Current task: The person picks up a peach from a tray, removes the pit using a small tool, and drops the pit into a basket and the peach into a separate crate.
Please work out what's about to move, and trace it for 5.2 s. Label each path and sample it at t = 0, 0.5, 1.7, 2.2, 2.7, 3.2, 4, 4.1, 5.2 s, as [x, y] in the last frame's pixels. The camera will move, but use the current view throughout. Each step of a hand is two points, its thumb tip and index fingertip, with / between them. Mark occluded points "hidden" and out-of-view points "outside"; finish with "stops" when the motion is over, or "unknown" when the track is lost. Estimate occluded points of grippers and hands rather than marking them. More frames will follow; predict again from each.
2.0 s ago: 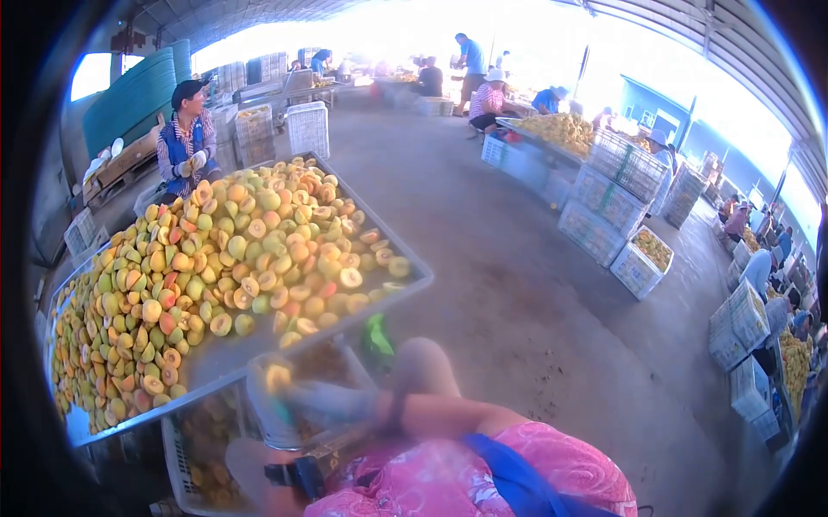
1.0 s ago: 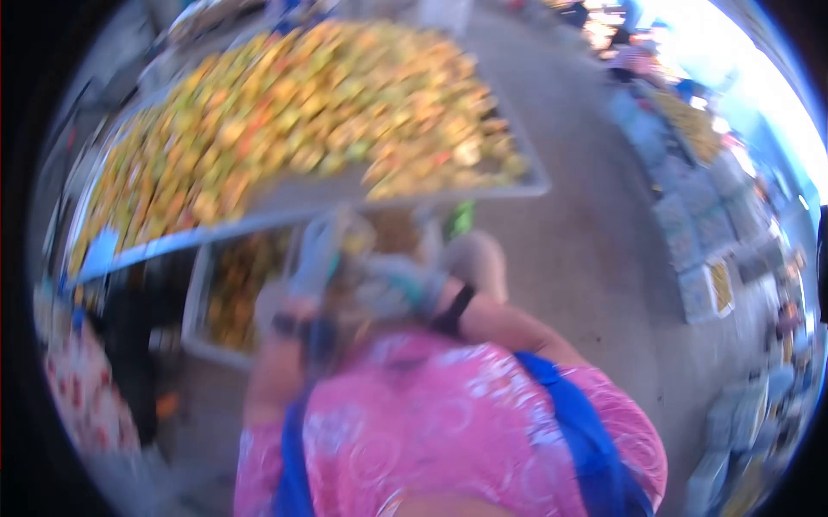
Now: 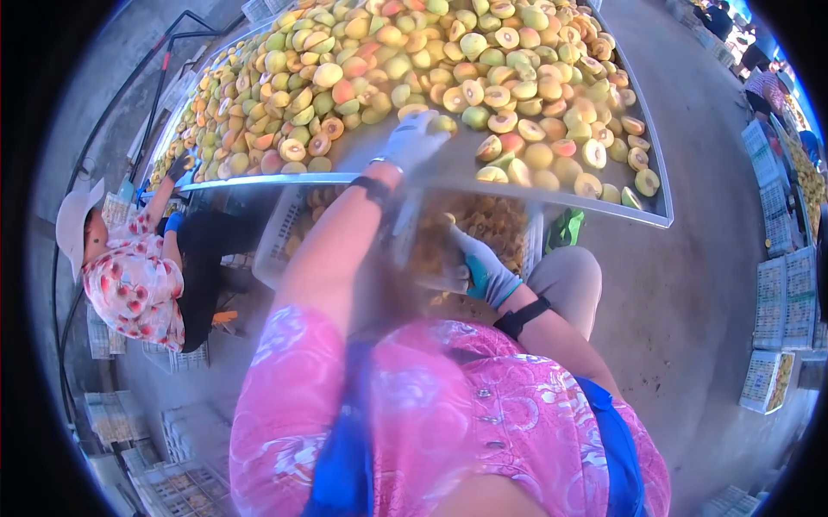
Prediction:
small metal pitting tool: [449, 221] [460, 209] [444, 219] [435, 229] [424, 227] [416, 233] hidden hidden [451, 249]
yellow-green peach half: [442, 125] [444, 145] [435, 215] [429, 219] [420, 221] [419, 226] [409, 253] [406, 252] hidden
left hand: [446, 136]/[433, 113] [438, 135]/[445, 132] [420, 202]/[439, 196] [404, 192]/[433, 200] [399, 192]/[425, 201] [398, 193]/[427, 207] [402, 209]/[423, 245] [394, 207]/[419, 243] [410, 114]/[388, 104]
right hand: [451, 223]/[436, 238] [463, 216]/[446, 235] [440, 237]/[441, 235] [432, 239]/[426, 252] [426, 237]/[415, 252] [422, 241]/[409, 259] [414, 267]/[411, 291] [414, 267]/[410, 292] [451, 250]/[460, 242]

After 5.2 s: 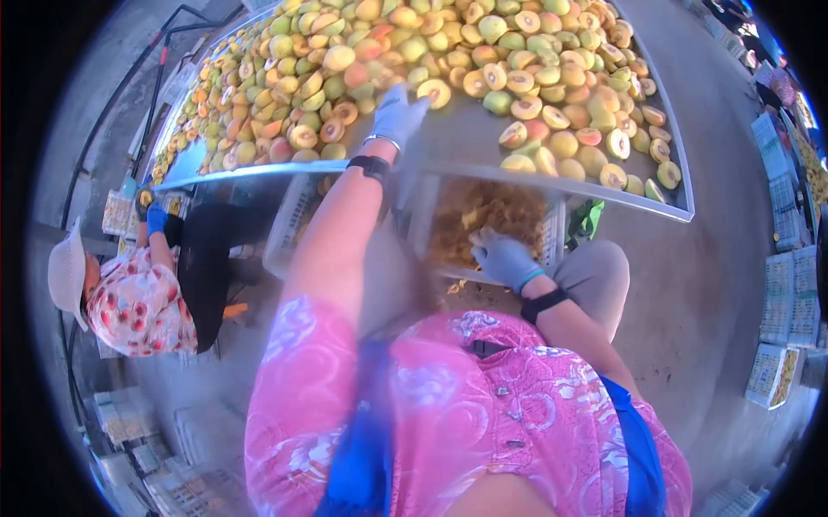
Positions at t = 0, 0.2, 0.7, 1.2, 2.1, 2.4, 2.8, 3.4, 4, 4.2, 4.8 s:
small metal pitting tool: [476, 240] [478, 239] [478, 198] [478, 192] [466, 208] [466, 207] [460, 215] [459, 238] [479, 227] [486, 223] [501, 215]
yellow peach half: [433, 93] [434, 92] [439, 116] [466, 177] [462, 201] [460, 199] [456, 208] [460, 222] [454, 233] [423, 213] hidden
left hand: [431, 98]/[406, 87] [441, 96]/[415, 84] [438, 120]/[435, 111] [442, 159]/[473, 164] [443, 183]/[462, 182] [432, 180]/[458, 180] [424, 180]/[453, 186] [448, 184]/[468, 206] [439, 190]/[462, 212] [386, 177]/[422, 187] [503, 135]/[530, 114]
right hand: [476, 241]/[485, 233] [480, 242]/[485, 232] [480, 211]/[476, 218] [476, 208]/[471, 215] [462, 225]/[456, 220] [466, 221]/[459, 217] [457, 233]/[455, 233] [456, 245]/[450, 259] [456, 252]/[447, 280] [462, 246]/[455, 274] [501, 214]/[489, 234]

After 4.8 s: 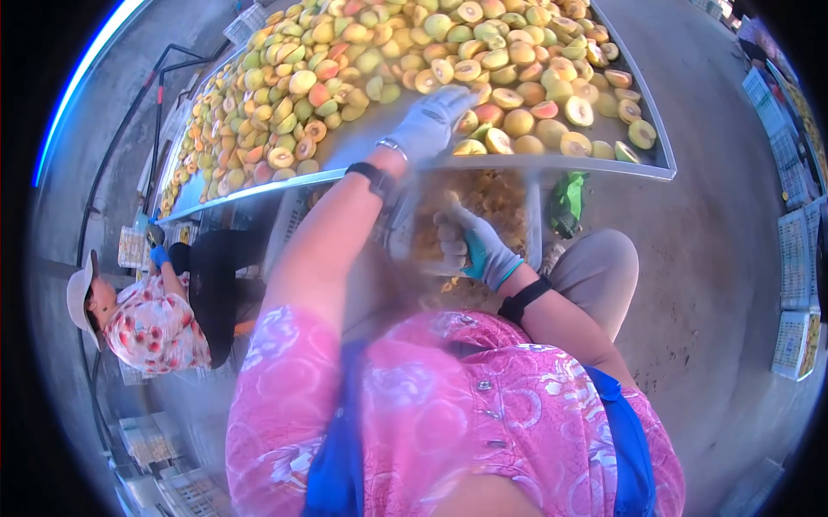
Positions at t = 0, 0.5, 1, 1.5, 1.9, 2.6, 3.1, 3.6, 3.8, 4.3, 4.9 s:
small metal pitting tool: [452, 200] [459, 183] [451, 183] [447, 193] [444, 200] [440, 212] hidden hidden hidden [448, 209] [450, 188]
red-yellow peach half: [466, 121] [433, 135] [437, 178] [442, 194] [438, 198] [440, 206] [440, 209] [428, 227] [419, 217] hidden hidden
pale yellow peach half: [470, 149] [470, 149] [470, 149] [470, 149] [470, 149] [470, 149] [470, 149] [470, 149] [470, 149] [470, 149] [435, 157]
left hand: [447, 124]/[469, 98] [437, 131]/[433, 122] [429, 175]/[435, 160] [420, 171]/[449, 178] [407, 168]/[441, 176] [415, 163]/[448, 185] [418, 167]/[448, 194] [417, 176]/[437, 217] [390, 174]/[418, 199] [448, 142]/[431, 125] [422, 145]/[438, 141]
right hand: [452, 200]/[442, 220] [460, 192]/[444, 205] [456, 193]/[449, 205] [446, 210]/[454, 207] [441, 217]/[451, 215] [441, 221]/[432, 226] [441, 224]/[431, 231] [436, 235]/[431, 260] [436, 229]/[432, 254] [455, 206]/[443, 226] [458, 196]/[446, 208]

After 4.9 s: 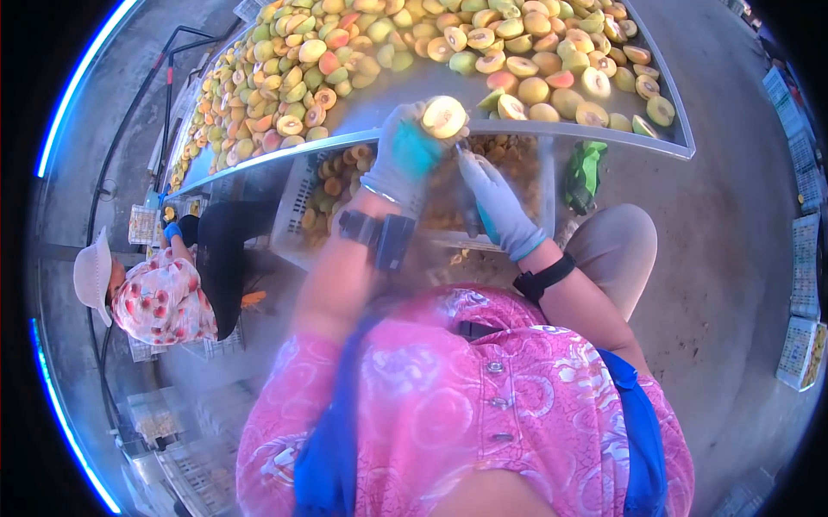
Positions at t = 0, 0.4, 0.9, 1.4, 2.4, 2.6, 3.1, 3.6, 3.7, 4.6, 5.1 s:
small metal pitting tool: [459, 149] [463, 148] [461, 154] [448, 174] [452, 173] [459, 178] [461, 163] [463, 145] [462, 146] [458, 151] [453, 166]
pale yellow peach half: [444, 118] [454, 143] [456, 148] [449, 160] [326, 167] hidden hidden hidden hidden hidden hidden
green peach half: [492, 100] [492, 100] [492, 100] [492, 100] [492, 100] [492, 100] [488, 100] [441, 114] [439, 119] [454, 144] [450, 154]
left hand: [430, 105]/[448, 102] [429, 126]/[456, 125] [435, 127]/[461, 126] [427, 119]/[463, 145] [316, 136]/[323, 128] [406, 104]/[400, 92] [490, 107]/[489, 83] [430, 105]/[446, 96] [426, 106]/[444, 99] [433, 119]/[461, 125] [443, 126]/[466, 146]
right hand: [467, 157]/[455, 170] [465, 159]/[458, 167] [460, 168]/[453, 166] [451, 180]/[442, 197] [462, 177]/[447, 196] [461, 175]/[447, 194] [460, 175]/[442, 188] [468, 158]/[454, 174] [467, 156]/[455, 170] [458, 166]/[461, 170] [450, 182]/[459, 174]

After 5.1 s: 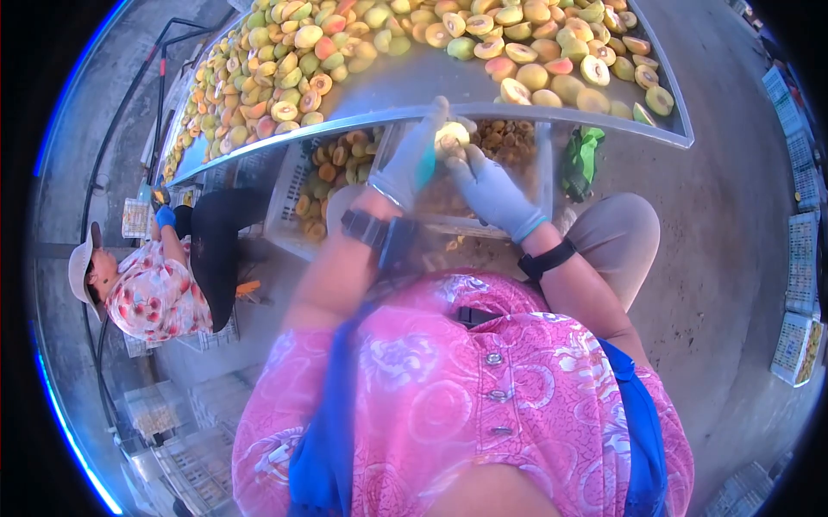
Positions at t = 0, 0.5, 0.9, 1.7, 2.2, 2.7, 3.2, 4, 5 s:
green peach half: [452, 137] [448, 143] [444, 153] hidden hidden hidden hidden hidden hidden
yellow peach half: [515, 92] [515, 92] [515, 92] [512, 93] [477, 88] [462, 84] [450, 82] [421, 85] [426, 124]
left hand: [444, 109]/[467, 130] [422, 99]/[464, 134] [409, 104]/[455, 150] [519, 92]/[502, 68] [478, 99]/[474, 81] [461, 91]/[459, 71] [443, 82]/[447, 68] [419, 94]/[415, 79] [391, 112]/[422, 99]
right hand: [451, 166]/[459, 158] [450, 164]/[441, 180] [453, 168]/[443, 198] [474, 170]/[461, 197] [478, 182]/[471, 207] [491, 198]/[483, 222] [541, 200]/[529, 223] [518, 196]/[510, 220] [440, 160]/[440, 165]

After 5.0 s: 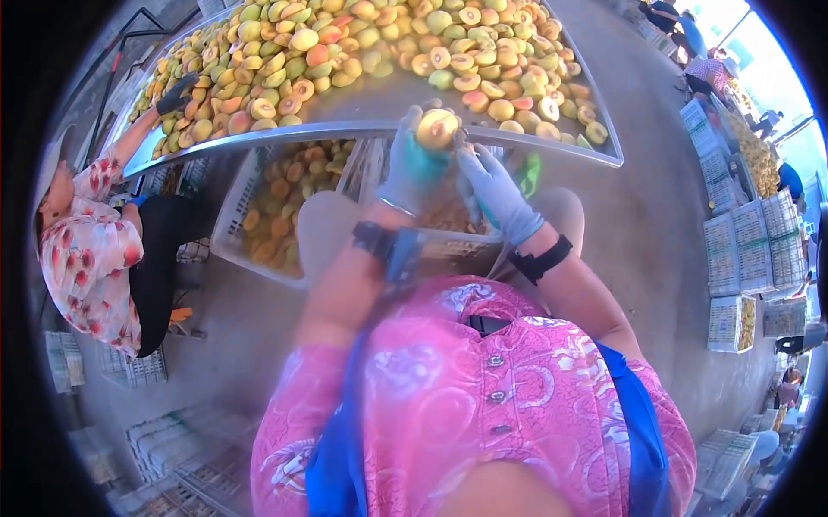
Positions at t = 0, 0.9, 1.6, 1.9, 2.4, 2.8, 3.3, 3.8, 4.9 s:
small metal pitting tool: [459, 140] [439, 155] [447, 167] [448, 164] [449, 160] [453, 157] [459, 160] hidden hidden
yellow peach half: [437, 128] [437, 148] [448, 157] [448, 158] [320, 137] hidden hidden hidden hidden
left hand: [414, 111]/[440, 106] [414, 125]/[438, 130] [438, 119]/[458, 148] [437, 118]/[460, 155] [314, 108]/[330, 111] [438, 109]/[426, 104] [452, 128]/[448, 122] [328, 98]/[318, 87] [311, 7]/outside
right hand: [462, 152]/[454, 160] [440, 169]/[435, 168] [448, 173]/[438, 186] [457, 172]/[451, 195] [457, 164]/[449, 185] [458, 162]/[446, 182] [456, 172]/[451, 178] [447, 180]/[448, 170] outside

